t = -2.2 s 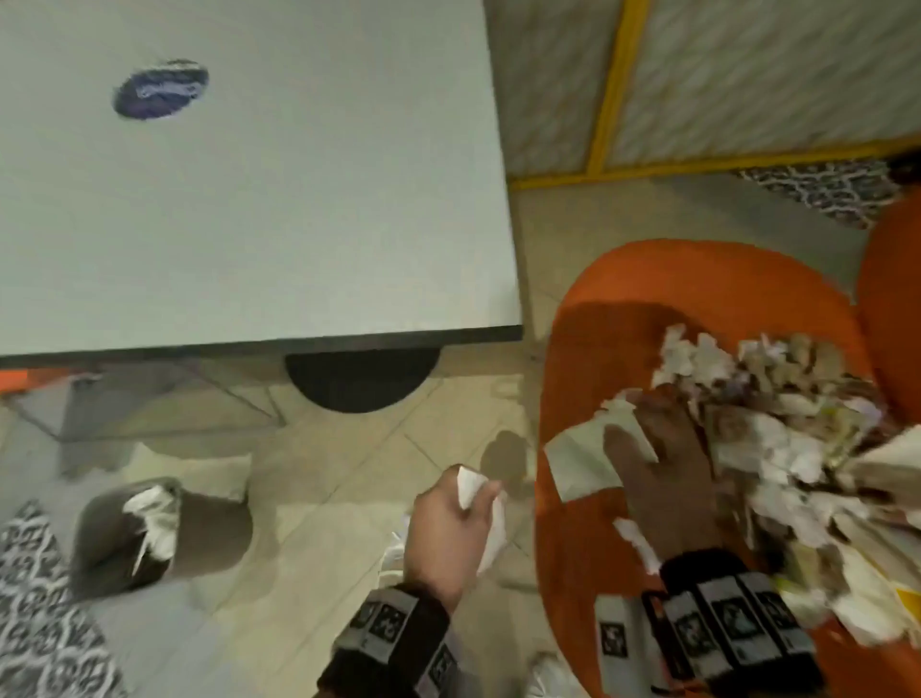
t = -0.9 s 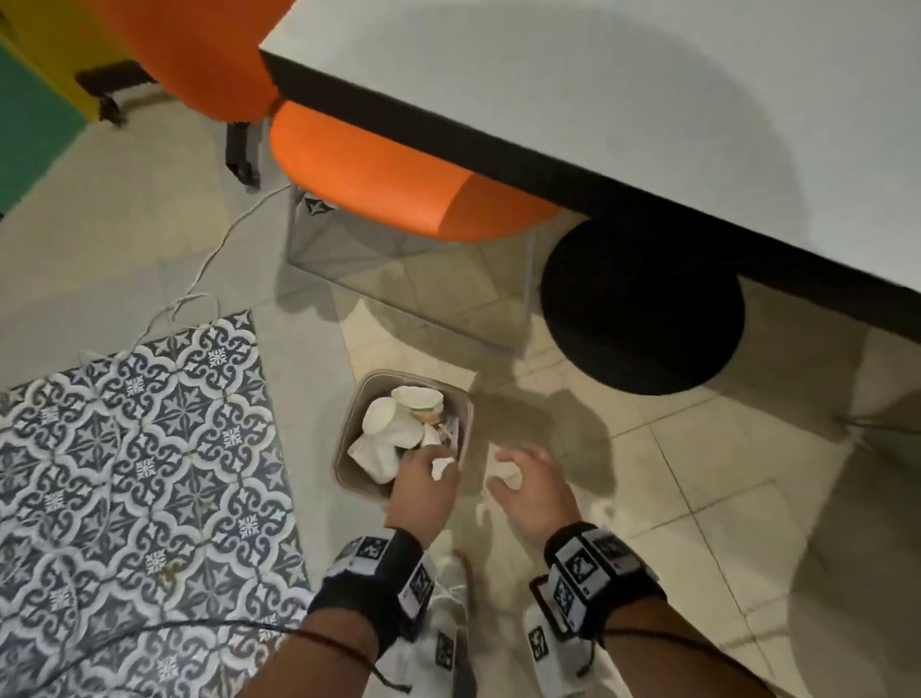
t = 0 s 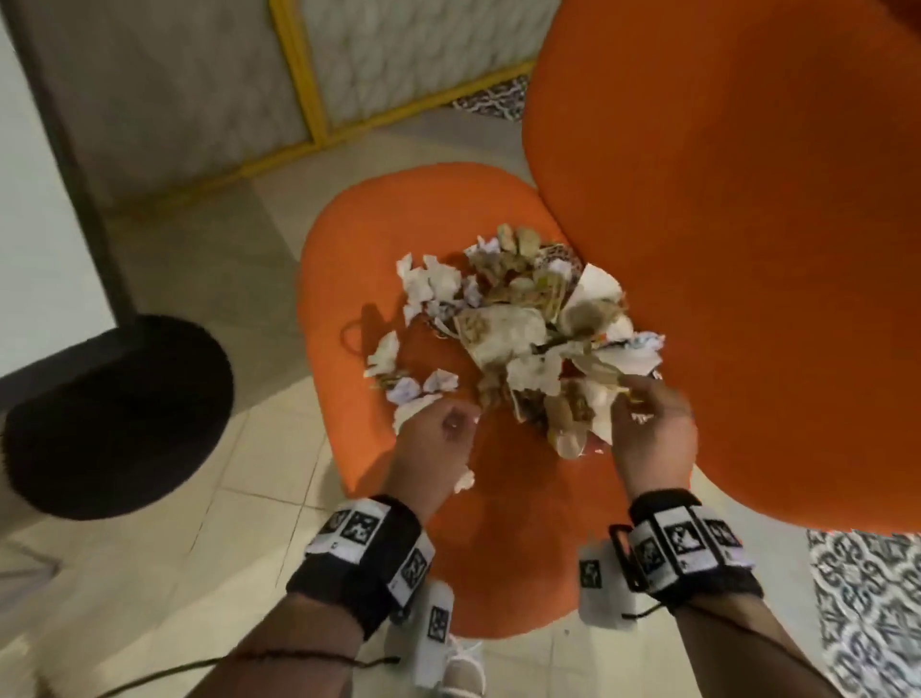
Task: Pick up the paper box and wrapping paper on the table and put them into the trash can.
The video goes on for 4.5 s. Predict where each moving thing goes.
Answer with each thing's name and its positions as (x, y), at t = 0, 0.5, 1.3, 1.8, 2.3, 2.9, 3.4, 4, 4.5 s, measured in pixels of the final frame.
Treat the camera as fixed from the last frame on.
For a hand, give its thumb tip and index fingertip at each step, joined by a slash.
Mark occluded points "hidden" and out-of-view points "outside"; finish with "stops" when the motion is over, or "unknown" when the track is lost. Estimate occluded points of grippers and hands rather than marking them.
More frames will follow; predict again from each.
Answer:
squashed white paper cup: (501, 332) (517, 320) (505, 280) (608, 356) (604, 469) (589, 490) (583, 459) (221, 601) outside
large flattened white paper cup: (600, 403) (600, 403) (572, 374) (651, 422) (629, 483) (628, 484) (634, 464) (373, 531) outside
red printed wrapper: hidden hidden hidden (648, 366) (648, 366) (648, 366) (613, 369) (131, 550) outside
left hand: (473, 417)/(488, 419) (508, 347)/(501, 304) (497, 311)/(492, 259) (613, 412)/(590, 352) (614, 435)/(564, 395) (598, 456)/(552, 423) (572, 402)/(565, 418) (222, 538)/(236, 539) outside
right hand: (622, 397)/(619, 386) (611, 350)/(634, 369) (594, 360)/(604, 370) (672, 385)/(689, 370) (618, 404)/(639, 405) (622, 407)/(632, 418) (635, 390)/(632, 401) (359, 445)/(372, 463) outside

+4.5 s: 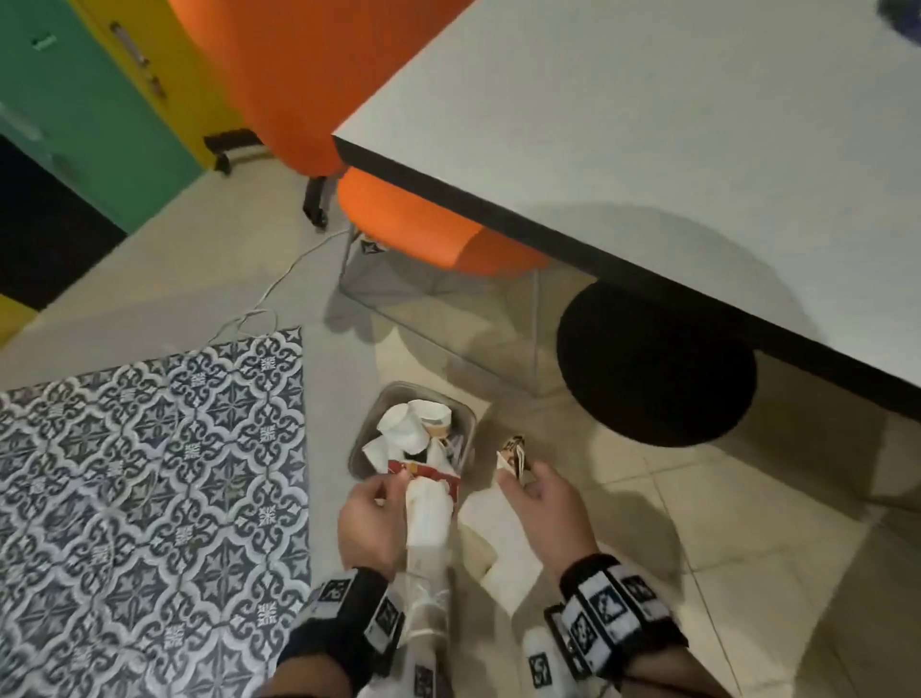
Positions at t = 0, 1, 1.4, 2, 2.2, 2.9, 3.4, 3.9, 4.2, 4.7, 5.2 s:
squashed white paper cup: (427, 521) (399, 441) hidden hidden hidden hidden hidden hidden hidden hidden hidden
large flattened white paper cup: (498, 547) (422, 453) (401, 458) (401, 458) (401, 458) (401, 458) (401, 458) (401, 458) (401, 458) (401, 458) hidden
red printed wrapper: (424, 474) (367, 412) (407, 425) hidden hidden hidden hidden hidden hidden hidden hidden
flat white paper cup: outside outside outside outside outside hidden outside outside hidden outside (425, 447)
green and white printed paper box: outside outside outside outside outside outside outside outside outside outside (382, 417)
yellow and red paper box: outside outside outside outside outside outside outside outside hidden outside (426, 398)
left hand: (403, 470)/(409, 490) (403, 463)/(387, 422) (599, 510)/(597, 480) outside outside outside outside outside outside outside (371, 436)/(350, 425)
right hand: (500, 472)/(502, 476) (419, 449)/(438, 404) (624, 511)/(646, 476) outside outside unknown

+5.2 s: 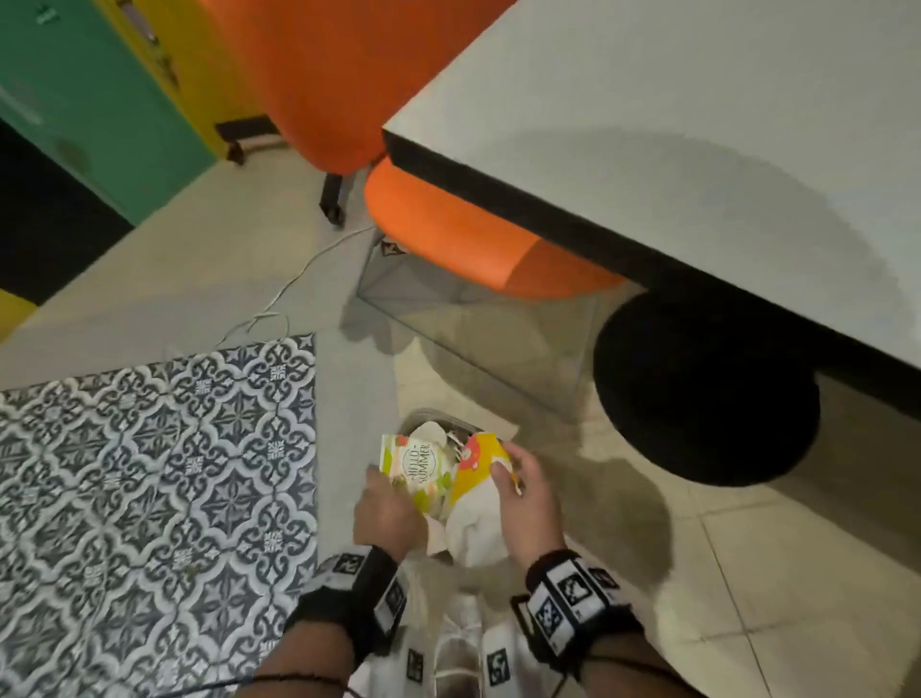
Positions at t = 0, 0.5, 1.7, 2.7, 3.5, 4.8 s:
flat white paper cup: (478, 527) (449, 509) (486, 549) stops
yellow and red paper box: (479, 462) (455, 457) stops
left hand: (401, 487)/(376, 469) (410, 478)/(407, 466) outside unknown
right hand: (494, 465)/(498, 443) (456, 476)/(462, 449) outside outside unknown

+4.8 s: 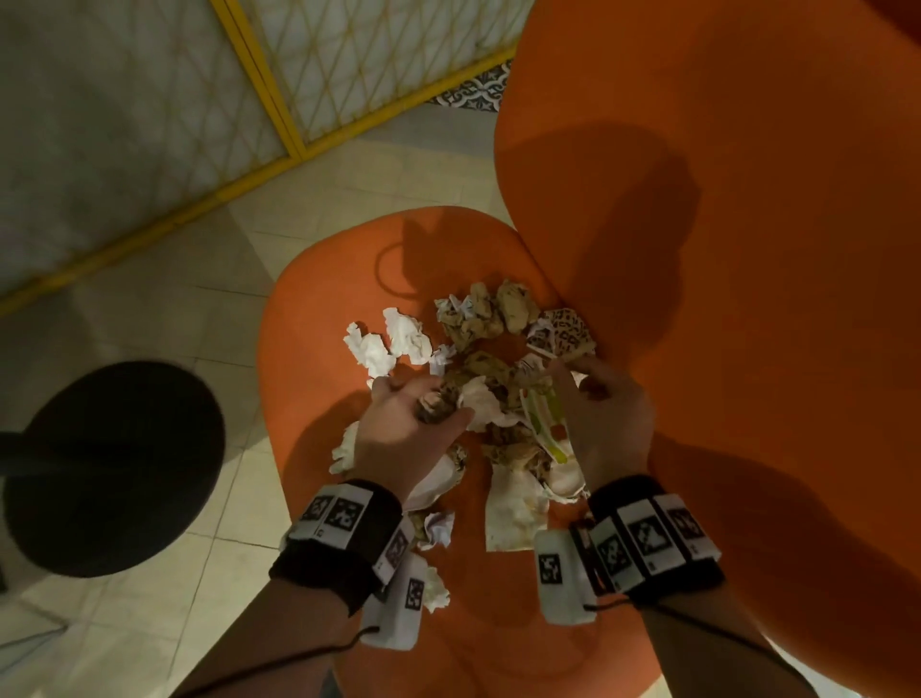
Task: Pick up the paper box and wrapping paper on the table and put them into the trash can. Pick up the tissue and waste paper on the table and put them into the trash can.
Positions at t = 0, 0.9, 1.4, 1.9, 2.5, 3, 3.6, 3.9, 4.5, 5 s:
white paper cup with leopard-print scrap: (436, 468) outside outside outside outside outside outside outside hidden hidden
green and white foil wrapper: (544, 417) (182, 680) outside outside outside outside outside outside hidden hidden
left hand: (474, 408)/(448, 378) (54, 610)/(138, 606) outside outside outside outside outside outside (292, 625)/(315, 574) (463, 430)/(461, 413)
right hand: (553, 362)/(550, 369) (175, 610)/(180, 623) outside outside outside outside outside outside (325, 566)/(320, 555) (534, 462)/(563, 428)

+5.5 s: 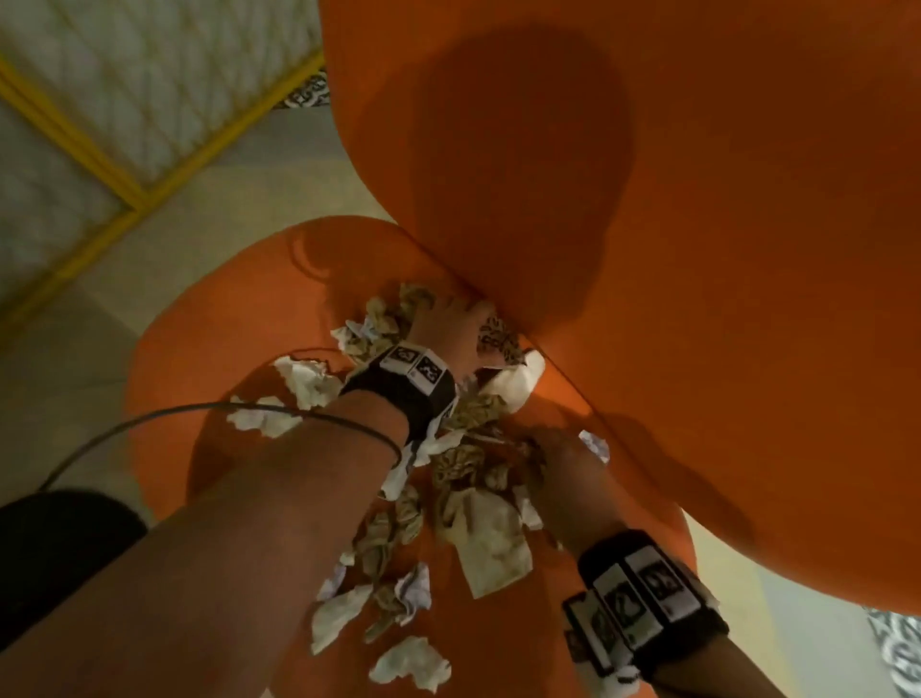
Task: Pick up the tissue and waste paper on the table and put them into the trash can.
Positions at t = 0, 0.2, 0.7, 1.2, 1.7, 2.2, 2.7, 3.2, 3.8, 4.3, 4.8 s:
leopard-print flattened paper cup: (498, 341) (493, 352) (447, 427) (537, 560) (507, 572) (484, 604) (494, 583) (480, 636) outside outside outside
stained flattened paper cup: (489, 541) (489, 541) (489, 541) (487, 506) (496, 510) (469, 539) (462, 539) (441, 592) outside hidden hidden
crushed white cup and paper scraps: (517, 381) (517, 381) (515, 401) (522, 422) (492, 428) (463, 422) (509, 435) (501, 432) outside outside outside
left hand: (503, 358)/(489, 312) (494, 356)/(486, 315) (427, 430)/(424, 392) (537, 556)/(538, 533) (516, 549)/(508, 507) (504, 584)/(487, 555) (497, 577)/(476, 548) (482, 635)/(458, 611) outside outside outside
right hand: (520, 450)/(509, 425) (537, 403)/(537, 399) (519, 417)/(499, 385) (516, 413)/(527, 393) (460, 439)/(480, 411) (426, 440)/(458, 424) (489, 415)/(496, 407) (525, 440)/(522, 437) outside outside outside

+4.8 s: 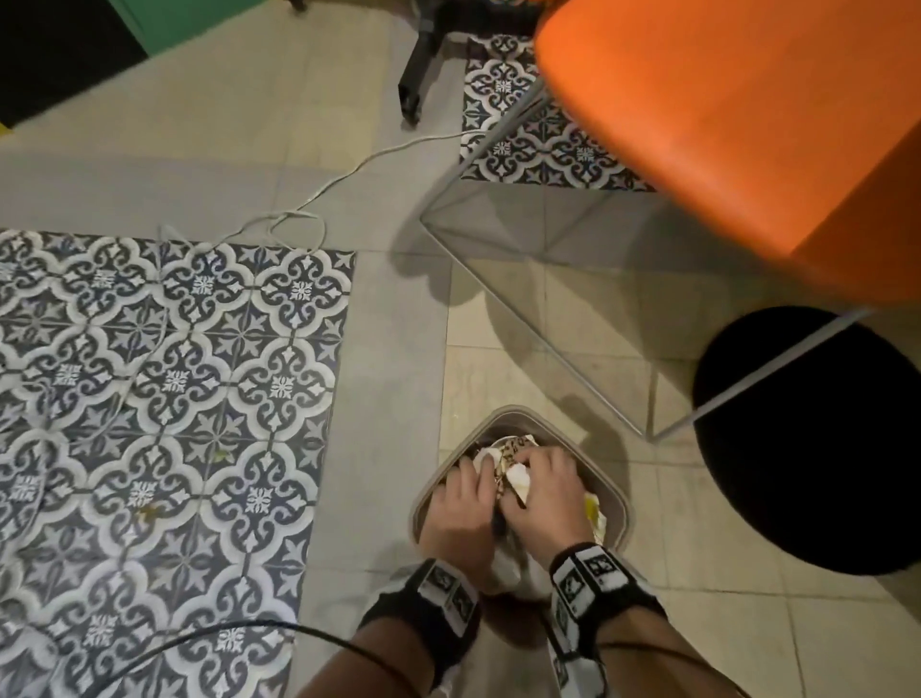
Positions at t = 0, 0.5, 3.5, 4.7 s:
leopard-print flattened paper cup: (497, 463) (519, 479) hidden hidden
crushed white cup and paper scraps: (520, 479) (558, 475) hidden hidden
left hand: (504, 570)/(476, 481) (508, 509)/(489, 440) unknown
right hand: (505, 491)/(512, 460) (544, 491)/(569, 437) unknown

